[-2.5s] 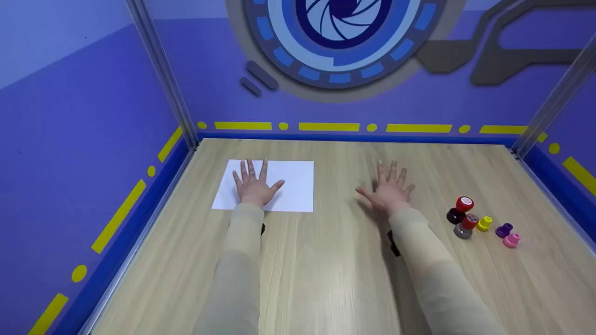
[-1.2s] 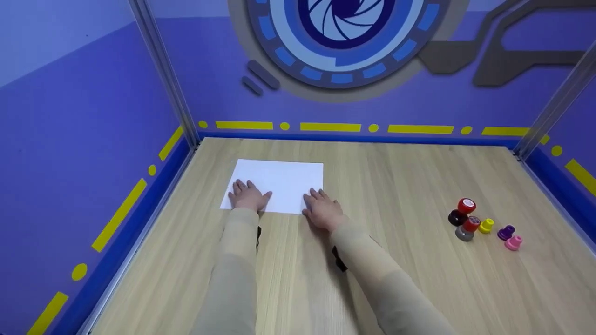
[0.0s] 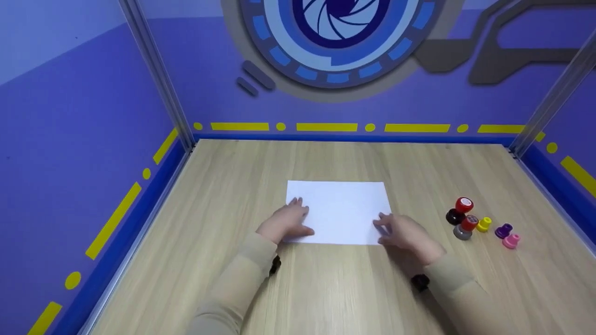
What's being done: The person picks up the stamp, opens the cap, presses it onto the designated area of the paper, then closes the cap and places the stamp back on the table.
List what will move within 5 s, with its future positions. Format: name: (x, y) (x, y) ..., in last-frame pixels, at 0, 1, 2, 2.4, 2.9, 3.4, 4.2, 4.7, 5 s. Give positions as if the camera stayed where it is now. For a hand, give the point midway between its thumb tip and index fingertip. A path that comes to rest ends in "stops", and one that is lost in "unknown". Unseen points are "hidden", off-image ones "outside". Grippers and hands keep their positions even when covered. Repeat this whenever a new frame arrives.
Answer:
white paper sheet: (337, 212) (348, 226) (349, 220) stops
small red and grey stamp: (468, 225) (468, 225) (468, 225) (468, 225) (467, 224) (468, 224) (448, 214) (398, 214) (375, 223)
grey stamp cap: (462, 234) (462, 234) (462, 234) (462, 234) (462, 234) (462, 235) (440, 221) (389, 219) (365, 227)
left hand: (314, 222) (319, 238) (319, 238) (319, 238) (319, 238) (319, 238) (318, 238) (333, 224) (359, 227)
right hand: (379, 234) (390, 252) (462, 207) (477, 214) (466, 223) (467, 223) (452, 211) (406, 212) (385, 221)

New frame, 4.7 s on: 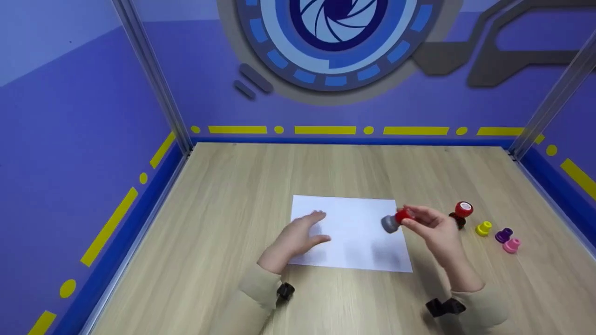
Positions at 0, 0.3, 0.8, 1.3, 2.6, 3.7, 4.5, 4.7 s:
small red and grey stamp: (398, 219) (374, 228) (366, 230) (363, 227) (353, 205) (341, 213) stops
grey stamp cap: (388, 224) (364, 232) (353, 233) (349, 230) (325, 213) stops
left hand: (331, 229) (358, 232) (361, 238) (356, 235) (332, 217) stops
right hand: (406, 217) (384, 226) (372, 231) (370, 226) (356, 204) (341, 213) stops

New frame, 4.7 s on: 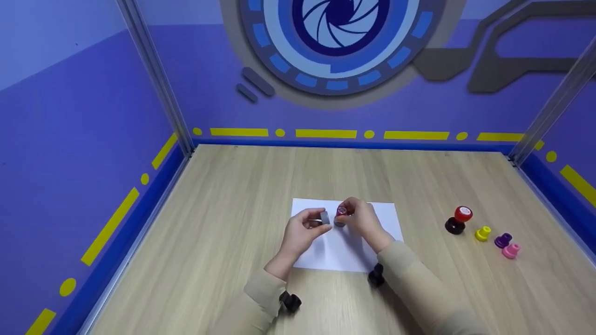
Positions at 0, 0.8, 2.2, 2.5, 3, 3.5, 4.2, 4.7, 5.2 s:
small red and grey stamp: (341, 216) (340, 216) (340, 216) (340, 216) (340, 216) (340, 215) (351, 196) (342, 212) (340, 217)
right hand: (341, 218) (341, 218) (341, 218) (341, 218) (341, 217) (341, 216) (359, 195) (350, 211) (345, 218)

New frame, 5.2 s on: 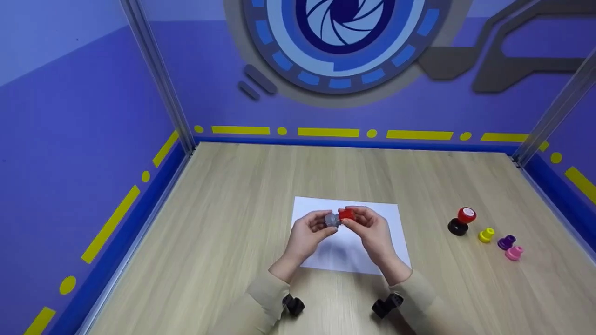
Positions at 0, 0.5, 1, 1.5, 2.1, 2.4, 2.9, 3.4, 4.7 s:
small red and grey stamp: (342, 217) (350, 209) (400, 183) (408, 190) stops
grey stamp cap: (330, 221) (339, 214) (393, 188) (404, 198) stops
large red and black stamp: (463, 220) (463, 220) (463, 220) (463, 220) (463, 220) (463, 220) (462, 220) (462, 220) (378, 216)
black stamp cap: (457, 230) (457, 230) (457, 230) (457, 230) (457, 230) (457, 230) (457, 230) (456, 230) (366, 224)
left hand: (338, 224) (334, 222) (321, 240) unknown
right hand: (347, 218) (356, 208) (403, 181) (410, 188) (423, 180) (452, 189) (462, 210) (463, 214) (387, 210)

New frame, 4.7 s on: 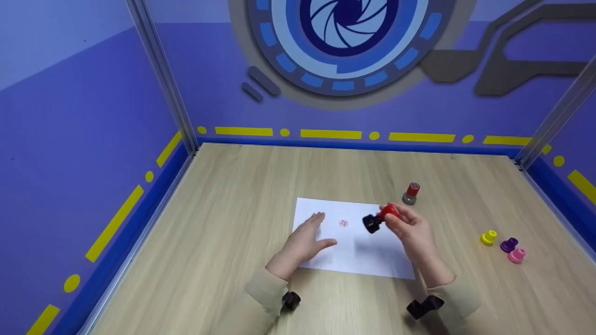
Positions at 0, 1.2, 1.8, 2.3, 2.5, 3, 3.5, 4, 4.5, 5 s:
large red and black stamp: (381, 217) (354, 223) (355, 222) (354, 222) (354, 222) (364, 215) (384, 205) (388, 196) (377, 216) (376, 217)
black stamp cap: (369, 225) (339, 226) (340, 226) (338, 225) (339, 225) (341, 227) (332, 221) (329, 220) stops
left hand: (333, 230) (348, 229) (349, 229) (347, 227) (348, 229) (347, 229) (341, 225) stops
right hand: (390, 212) (365, 220) (366, 218) (363, 218) (364, 218) (373, 212) (394, 201) (390, 196) (377, 214) (376, 216)

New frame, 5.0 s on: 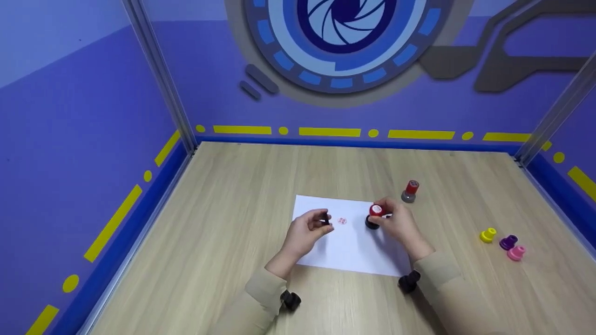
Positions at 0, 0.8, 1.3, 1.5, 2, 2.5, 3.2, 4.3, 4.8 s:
large red and black stamp: (374, 215) (374, 214) (375, 215) (374, 215) (374, 215) (375, 215) (391, 190) (357, 220) (355, 223)
black stamp cap: (326, 220) (327, 219) (327, 219) (326, 219) (326, 219) (326, 219) (327, 215) (340, 223) (339, 225)
left hand: (335, 222) (335, 223) (335, 224) (335, 224) (334, 223) (334, 222) (335, 220) (346, 228) (346, 228)
right hand: (375, 214) (375, 214) (376, 215) (376, 215) (376, 215) (375, 215) (399, 188) (366, 219) (363, 221)

